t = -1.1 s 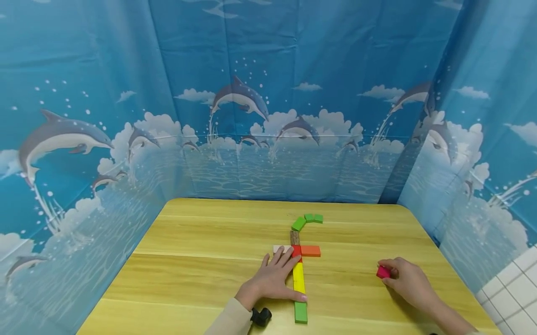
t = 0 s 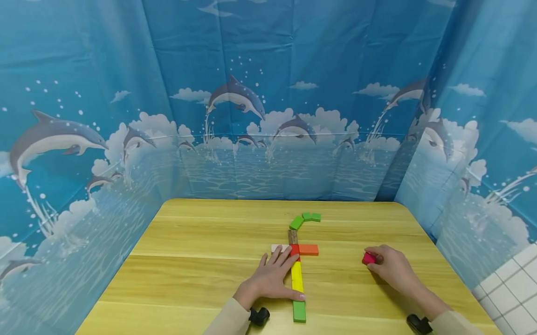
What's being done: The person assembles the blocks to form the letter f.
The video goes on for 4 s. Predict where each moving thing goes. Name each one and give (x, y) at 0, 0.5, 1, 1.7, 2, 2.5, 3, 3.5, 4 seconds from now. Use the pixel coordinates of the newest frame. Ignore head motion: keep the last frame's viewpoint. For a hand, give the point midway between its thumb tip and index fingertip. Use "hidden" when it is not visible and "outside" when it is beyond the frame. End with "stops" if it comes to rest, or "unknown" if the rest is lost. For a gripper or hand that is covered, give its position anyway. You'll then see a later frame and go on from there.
magenta block: (369, 259) (360, 250) (351, 236) (346, 227) (342, 224) (334, 222) (326, 222) stops
right hand: (374, 259) (366, 249) (358, 234) (353, 225) (349, 223) (340, 221) (334, 220) stops

